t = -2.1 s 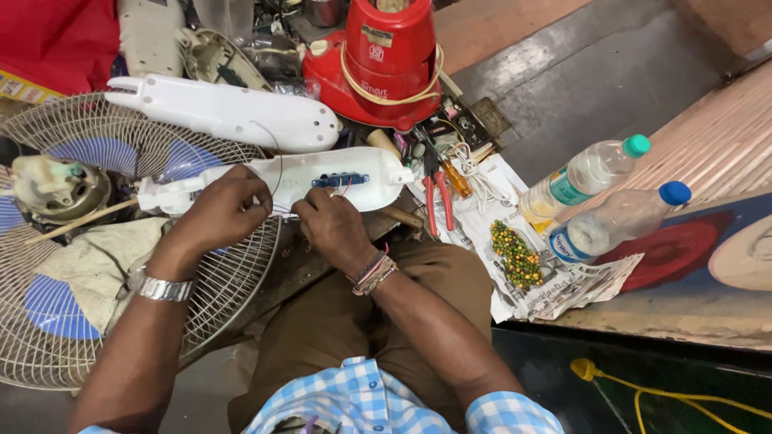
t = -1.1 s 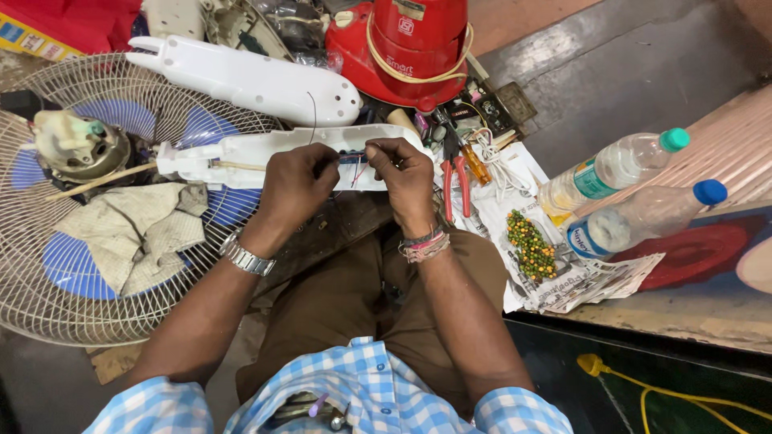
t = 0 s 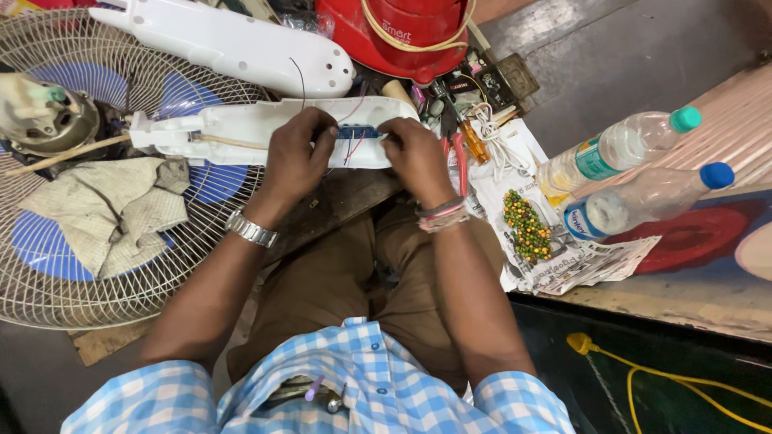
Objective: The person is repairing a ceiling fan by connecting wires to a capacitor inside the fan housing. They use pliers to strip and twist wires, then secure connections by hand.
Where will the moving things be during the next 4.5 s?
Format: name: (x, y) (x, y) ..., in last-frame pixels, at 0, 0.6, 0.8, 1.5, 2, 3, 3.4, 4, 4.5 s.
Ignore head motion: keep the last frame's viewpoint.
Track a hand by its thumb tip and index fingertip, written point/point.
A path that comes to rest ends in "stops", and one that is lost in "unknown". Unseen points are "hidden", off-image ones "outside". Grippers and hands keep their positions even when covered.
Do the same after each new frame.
thin red wire: (353, 113) (348, 96) (345, 97) (357, 125) (360, 124) (254, 153) (255, 150) (265, 123) (268, 135)
left hand: (333, 128)/(330, 125) (322, 120)/(317, 116) (321, 123)/(316, 120) (337, 137)/(334, 131) (335, 143)/(329, 142) (165, 162)/(152, 141) (3, 170)/outside (23, 147)/(18, 123) outside
right hand: (383, 142)/(382, 127) (360, 128)/(360, 120) (365, 124)/(368, 118) (385, 127)/(384, 117) (399, 120)/(406, 120) (350, 143)/(351, 134) (343, 145)/(343, 135) (344, 125)/(338, 115) (337, 138)/(329, 127)

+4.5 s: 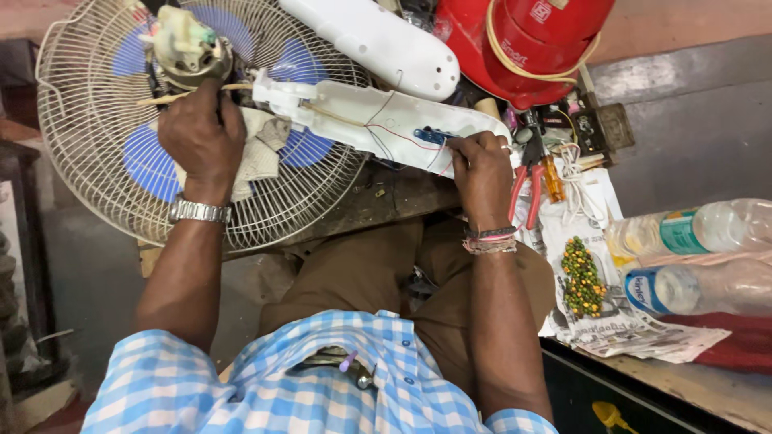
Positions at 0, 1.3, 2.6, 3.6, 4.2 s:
thin red wire: (401, 136) (373, 130) (377, 142) (396, 138) (402, 155)
left hand: (222, 98)/(219, 85) (105, 112)/(107, 105) (153, 116)/(106, 83) (161, 102)/(159, 116) (439, 217)/(470, 174)
right hand: (454, 153)/(451, 143) (443, 154)/(443, 144) (445, 172)/(446, 163) (467, 163)/(482, 151) (460, 200)/(475, 177)

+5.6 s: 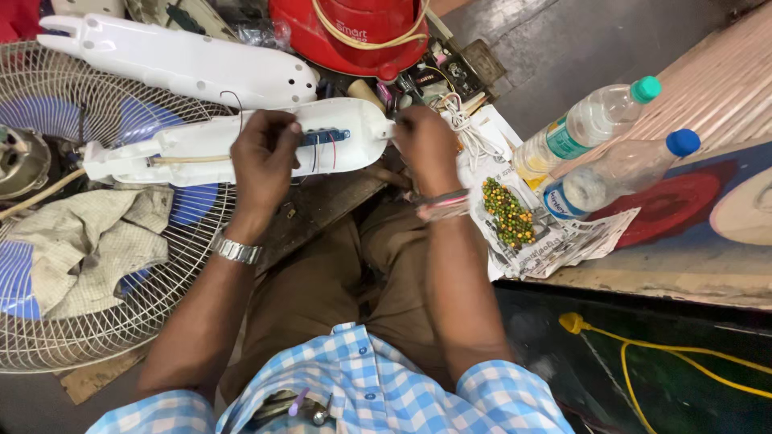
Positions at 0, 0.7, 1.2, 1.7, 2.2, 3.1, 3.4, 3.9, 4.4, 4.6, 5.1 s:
red-handled pliers: hidden (399, 123) (410, 71) (373, 155) (339, 153) (333, 151) (337, 166) (392, 148) (369, 153) (372, 149) (360, 155)
thin red wire: hidden hidden (211, 148) (212, 134) (219, 133) (218, 150) (223, 150) stops
left hand: (297, 127)/(292, 122) (250, 156)/(249, 151) (300, 157)/(305, 150) (303, 126)/(304, 116) (309, 110)/(307, 106) (308, 134)/(304, 129) (312, 128)/(313, 122) (315, 121)/(314, 115) (306, 124)/(298, 113) (307, 123)/(292, 117) (309, 123)/(303, 119)
right hand: (397, 128)/(401, 117) (392, 140)/(414, 134) (409, 100)/(399, 91) (367, 165)/(359, 155) (330, 172)/(326, 151) (322, 185)/(338, 175) (343, 171)/(329, 180) (385, 150)/(374, 149) (355, 169)/(357, 152) (357, 169)/(360, 150) (345, 177)/(346, 158)

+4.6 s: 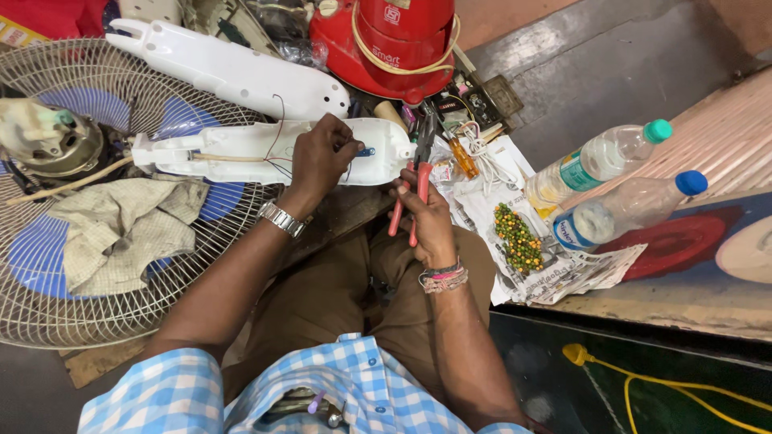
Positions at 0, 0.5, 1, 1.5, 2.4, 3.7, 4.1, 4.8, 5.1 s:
red-handled pliers: (417, 172) (405, 178) (381, 176) (373, 169) (376, 178) (440, 133) (404, 140) stops
thin red wire: (280, 159) (281, 156) (277, 153) (275, 152) hidden (265, 140) (244, 149) stops
left hand: (361, 144)/(347, 137) (363, 143)/(357, 139) (358, 145)/(365, 140) (358, 146)/(359, 141) (359, 143)/(360, 137) (348, 136)/(351, 124) (317, 158)/(319, 142) (315, 152)/(312, 144) (315, 145)/(314, 140)
right hand: (403, 190)/(404, 173) (390, 197)/(390, 179) (369, 201)/(370, 185) (367, 200)/(372, 185) (371, 205)/(366, 192) (442, 166)/(449, 150) (407, 147)/(417, 139) (347, 183)/(359, 161) (345, 156)/(348, 135)

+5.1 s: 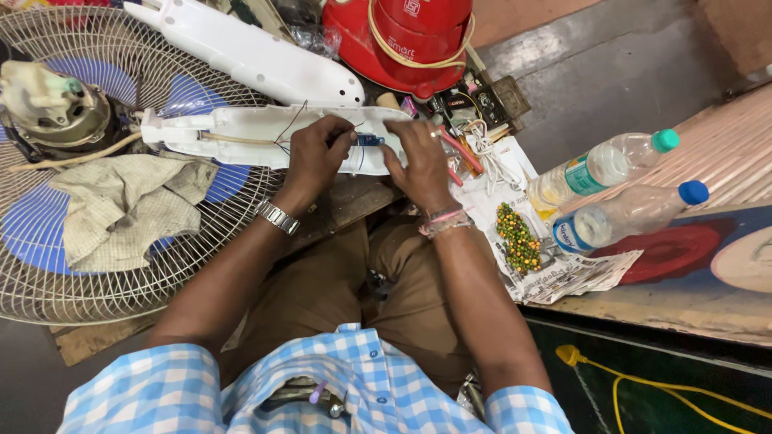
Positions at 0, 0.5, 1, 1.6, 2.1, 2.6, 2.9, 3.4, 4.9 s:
left hand: (353, 136)/(350, 130) (363, 117)/(361, 112) (363, 126)/(363, 121) (371, 140)/(374, 134) (364, 142)/(367, 136) (362, 137)/(364, 131) (363, 139)/(364, 132) (362, 132)/(363, 129) (363, 131)/(363, 127)
right hand: (383, 148)/(389, 128) (387, 137)/(387, 117) (380, 142)/(376, 131) (387, 139)/(386, 132) (387, 134)/(386, 129) (386, 140)/(376, 125) (378, 143)/(374, 130) (382, 135)/(379, 129) (373, 135)/(377, 126)

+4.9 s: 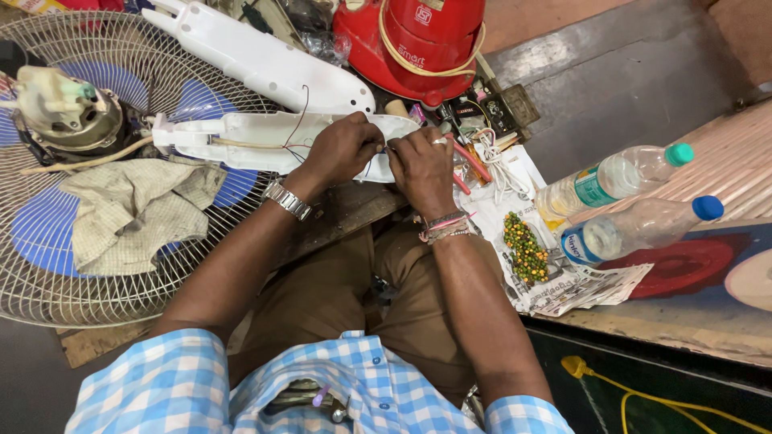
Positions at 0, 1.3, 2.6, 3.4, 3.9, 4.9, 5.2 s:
right hand: (388, 152)/(392, 143) (392, 143)/(397, 156) (392, 148)/(397, 141) (395, 151)/(398, 139) (400, 140)/(402, 133) (393, 146)/(393, 133) (391, 145)/(393, 152)

